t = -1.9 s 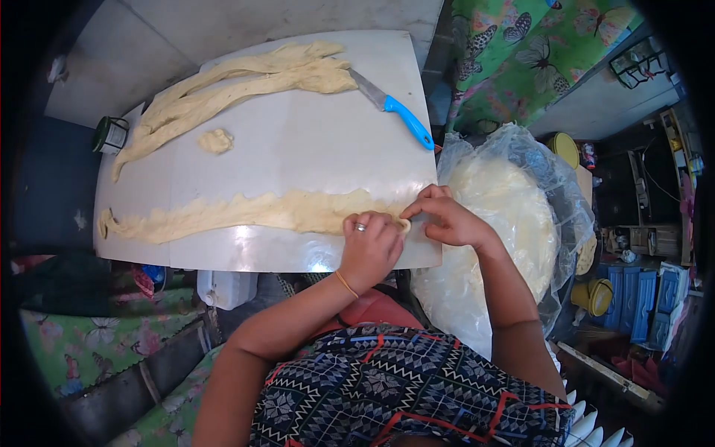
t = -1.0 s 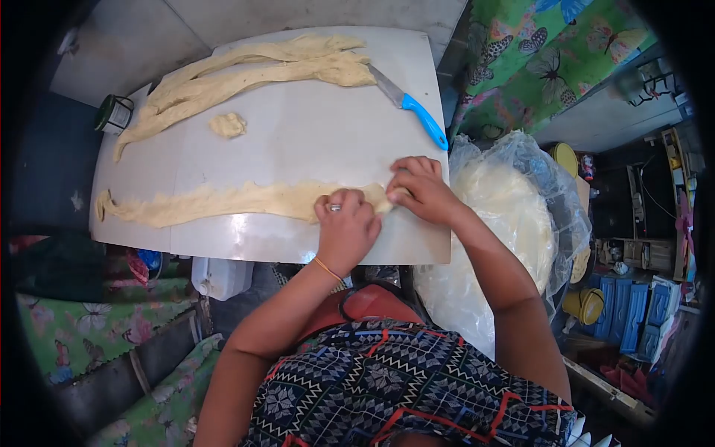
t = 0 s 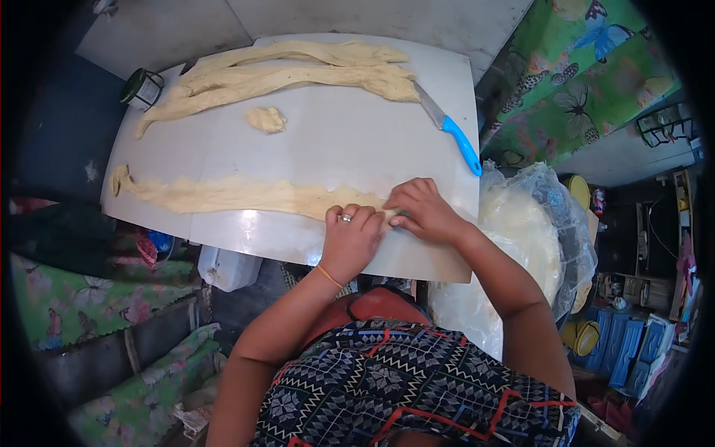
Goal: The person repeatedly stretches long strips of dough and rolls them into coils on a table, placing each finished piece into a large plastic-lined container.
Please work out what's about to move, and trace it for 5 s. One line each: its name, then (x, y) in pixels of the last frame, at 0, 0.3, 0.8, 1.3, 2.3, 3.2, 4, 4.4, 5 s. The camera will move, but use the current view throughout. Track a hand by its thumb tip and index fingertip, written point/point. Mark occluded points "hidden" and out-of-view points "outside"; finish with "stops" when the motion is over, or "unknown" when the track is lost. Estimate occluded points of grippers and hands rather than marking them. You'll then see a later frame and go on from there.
long dough strip rolled into a rope: (257, 196) (257, 196) (246, 196) (238, 196) (223, 194) (213, 194) (205, 195) (206, 196) (198, 196)
small dough lump: (266, 120) (266, 120) (266, 120) (266, 120) (266, 120) (266, 120) (267, 118) (317, 66) (317, 66)
left hand: (375, 228)/(375, 218) (363, 221)/(358, 211) (351, 221)/(344, 206) (326, 220)/(320, 207) (281, 200)/(275, 185) (262, 201)/(255, 187) (251, 203)/(242, 186) (249, 207)/(240, 190) (231, 203)/(223, 191)
right hand: (395, 214)/(394, 201) (385, 189)/(390, 177) (373, 203)/(366, 185) (356, 194)/(347, 176) (306, 178)/(302, 161) (284, 175)/(274, 162) (265, 128)/(263, 113) (267, 177)/(251, 159) (245, 184)/(240, 174)

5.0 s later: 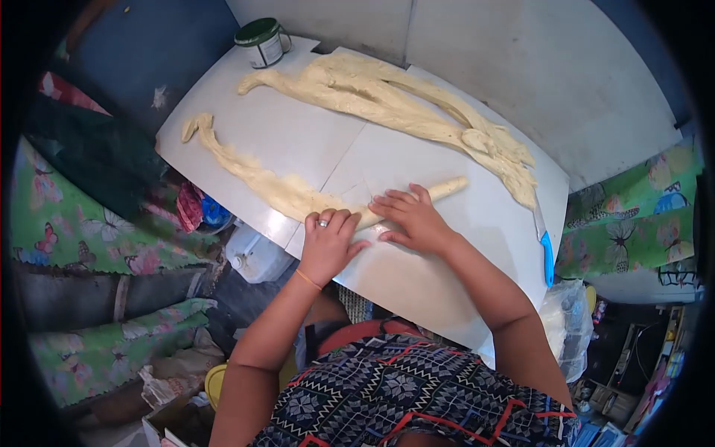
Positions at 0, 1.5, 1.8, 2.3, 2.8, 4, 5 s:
long dough strip rolled into a rope: (320, 210) (286, 182) (285, 184) (274, 183) (264, 178) (254, 172) (252, 154)
left hand: (358, 236)/(354, 220) (293, 199)/(293, 186) (291, 215)/(290, 198) (270, 210)/(268, 193) (263, 200)/(256, 183) (245, 191)/(241, 182) (234, 161)/(230, 145)
right hand: (383, 225)/(379, 211) (341, 171)/(344, 160) (322, 205)/(321, 196) (306, 204)/(304, 184) (287, 192)/(285, 173) (265, 184)/(260, 168) (257, 152)/(260, 135)

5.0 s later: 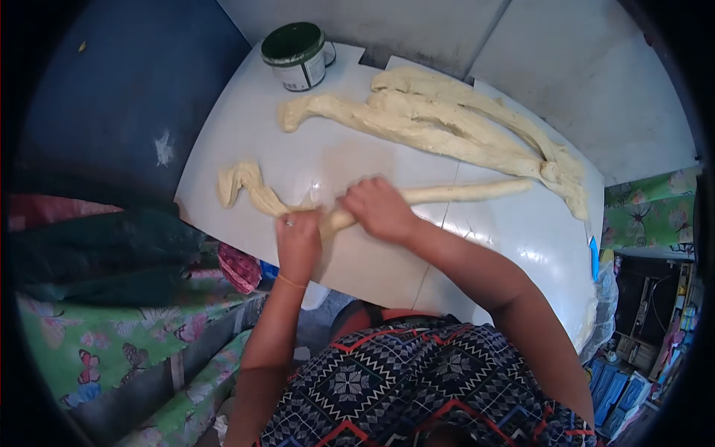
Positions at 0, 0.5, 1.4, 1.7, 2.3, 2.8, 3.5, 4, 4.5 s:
long dough strip rolled into a rope: (341, 218) (355, 209) (365, 232) (367, 220) (565, 312) (556, 306) (482, 273) (531, 304) (514, 299)
left hand: (315, 228)/(304, 209) (329, 233)/(316, 203) (248, 178)/(216, 174) (242, 175)/(230, 178) (475, 283)/(466, 263) (457, 286)/(473, 254) (362, 251)/(363, 234) (382, 286)/(363, 251) (365, 287)/(359, 256)
right hand: (351, 218)/(346, 194) (363, 220)/(362, 178) (408, 256)/(409, 218) (388, 231)/(386, 215) (578, 319)/(583, 303) (477, 300)/(485, 263) (402, 290)/(389, 254) (376, 266)/(358, 240) (328, 218)/(319, 180)

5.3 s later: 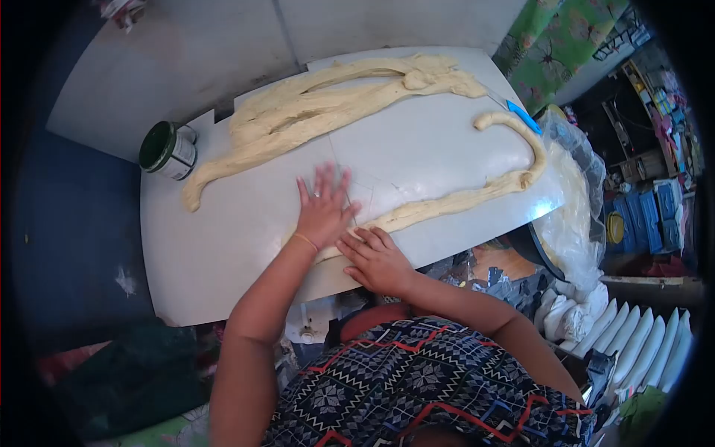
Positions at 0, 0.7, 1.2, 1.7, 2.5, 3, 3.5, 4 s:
long dough strip rolled into a rope: (447, 205) (458, 203) (460, 203) (466, 199) (499, 189) (497, 186) (507, 185) (508, 187)
left hand: (350, 201)/(341, 168) (403, 189)/(403, 160) (435, 173)/(434, 146) (459, 177)/(466, 155) (494, 167)/(498, 149) (487, 161)/(491, 144) (499, 153)/(504, 140) (511, 148)/(522, 139)
right hand: (351, 268)/(341, 243) (369, 275)/(359, 255) (407, 249)/(411, 219) (415, 254)/(415, 226) (476, 229)/(476, 206) (493, 223)/(489, 205) (516, 216)/(514, 202) (539, 212)/(539, 198)

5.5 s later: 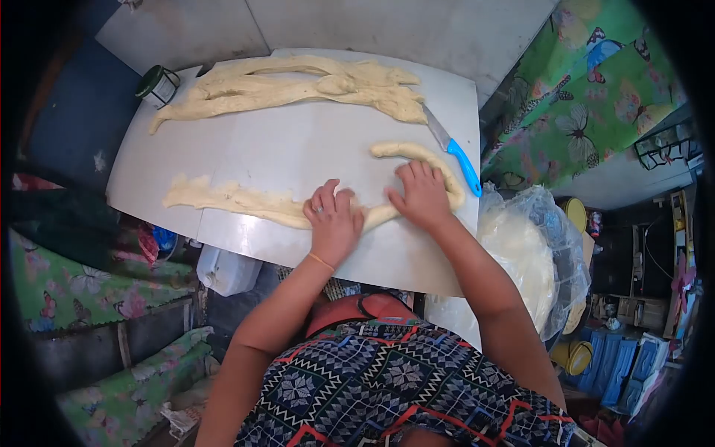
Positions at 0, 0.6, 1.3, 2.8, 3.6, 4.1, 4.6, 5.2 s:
long dough strip rolled into a rope: (374, 217) (354, 209) (331, 215) (291, 185) (268, 187) (280, 188) (271, 185) (261, 195)
left hand: (364, 218)/(357, 208) (339, 222)/(336, 208) (319, 228)/(316, 218) (266, 207)/(264, 192) (250, 205)/(248, 198) (251, 214)/(249, 200) (239, 215)/(235, 205) (240, 227)/(232, 215)
right hand: (393, 200)/(398, 188) (371, 199)/(368, 185) (358, 195)/(355, 184) (300, 162)/(305, 147) (275, 164)/(279, 156) (335, 190)/(340, 172) (271, 184)/(272, 168) (253, 210)/(260, 195)

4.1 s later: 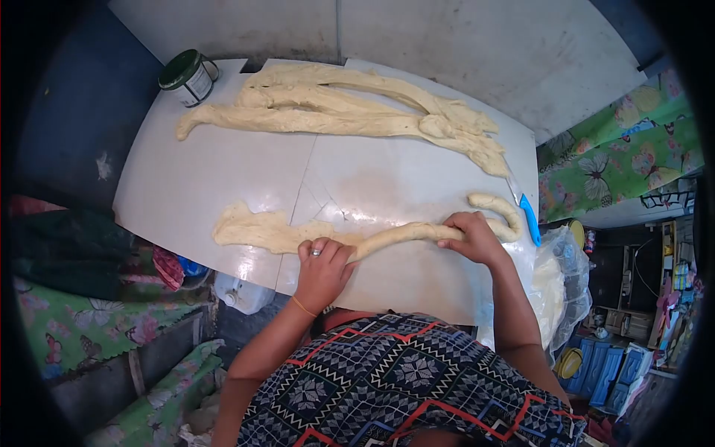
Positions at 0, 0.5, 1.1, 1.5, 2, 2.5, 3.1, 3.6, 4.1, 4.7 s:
long dough strip rolled into a rope: (385, 238) (377, 235) (365, 245) (366, 228) (363, 206) (365, 215) (361, 208) (352, 209) (359, 205) (361, 203)
left hand: (353, 264)/(352, 250) (335, 265)/(331, 253) (335, 277)/(324, 264) (319, 263)/(308, 245) (286, 238)/(275, 232) (293, 258)/(283, 249) (282, 255)/(269, 245) (269, 245)/(259, 229) (259, 241)/(245, 222) (232, 228)/(223, 218)
right hand: (442, 244)/(443, 224) (377, 233)/(376, 214) (358, 262)/(363, 244) (348, 256)/(333, 230) (322, 216)/(321, 199) (328, 244)/(326, 221) (308, 238)/(298, 213) (288, 244)/(270, 216) (277, 233)/(262, 209) (261, 221)/(250, 204)

